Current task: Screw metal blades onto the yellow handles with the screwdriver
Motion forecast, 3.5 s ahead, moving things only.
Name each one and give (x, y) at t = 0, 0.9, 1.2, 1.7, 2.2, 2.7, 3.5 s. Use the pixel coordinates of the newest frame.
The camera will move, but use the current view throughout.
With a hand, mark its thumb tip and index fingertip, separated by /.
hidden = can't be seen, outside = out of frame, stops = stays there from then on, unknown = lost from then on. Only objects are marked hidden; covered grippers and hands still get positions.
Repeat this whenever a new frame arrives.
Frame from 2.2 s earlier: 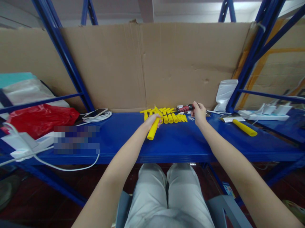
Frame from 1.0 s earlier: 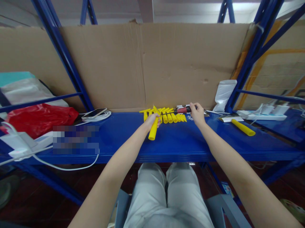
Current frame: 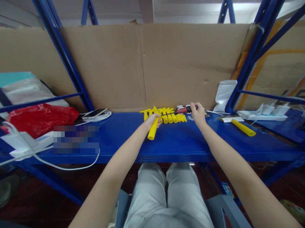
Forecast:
right hand: (190, 102)/(191, 108) (188, 103)/(190, 105) (189, 103)/(189, 102) (189, 101)/(190, 104) (188, 102)/(190, 106) stops

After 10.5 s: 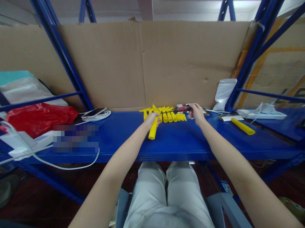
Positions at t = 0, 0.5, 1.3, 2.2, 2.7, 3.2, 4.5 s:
red and black screwdriver: (182, 108) (184, 110) (166, 124) stops
right hand: (188, 102)/(190, 106) (191, 99)/(193, 106) (171, 123)/(173, 123) (172, 118)/(172, 119) (172, 118)/(173, 119) (174, 118)/(174, 118) (193, 118)/(192, 119)

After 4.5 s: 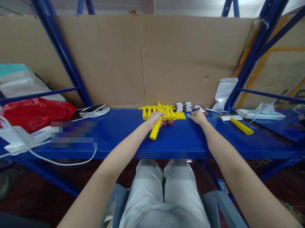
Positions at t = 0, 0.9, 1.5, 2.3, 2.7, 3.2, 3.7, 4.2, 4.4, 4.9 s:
yellow scraper handle: (157, 125) (186, 119) (159, 114) (158, 122) (158, 122) (156, 120) (157, 122) (159, 123) (160, 124) (161, 125)
red and black screwdriver: (165, 123) (165, 123) (165, 123) (165, 123) (164, 124) (180, 113) (191, 108) (190, 106) stops
left hand: (164, 116)/(163, 116) (189, 113)/(191, 112) (164, 110)/(163, 101) (162, 116)/(159, 108) (162, 115)/(159, 107) (160, 114)/(157, 107) (162, 116)/(159, 108) (164, 116)/(161, 109) (166, 117)/(164, 109) (168, 118)/(165, 110)
right hand: (192, 117)/(192, 118) (197, 110)/(194, 110) (190, 119)/(186, 117) (176, 116)/(176, 119) (168, 124)/(169, 124) (183, 101)/(186, 107) (202, 96)/(203, 102) (203, 95)/(201, 103) stops

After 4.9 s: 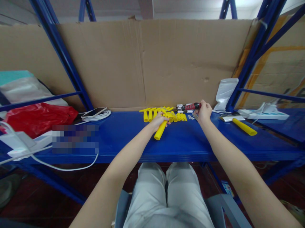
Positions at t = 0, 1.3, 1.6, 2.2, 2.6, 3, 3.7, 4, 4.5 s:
yellow scraper handle: (163, 127) (159, 124) (160, 124) (158, 123) stops
left hand: (169, 120)/(166, 112) (164, 117)/(162, 108) (164, 116)/(162, 108) (162, 116)/(161, 108) stops
right hand: (203, 96)/(202, 104) (199, 97)/(196, 103) (198, 97)/(197, 102) (193, 100)/(193, 101) (193, 98)/(194, 103) (194, 98)/(194, 105) (192, 99)/(194, 104) (191, 100)/(192, 104) (190, 101)/(192, 105)

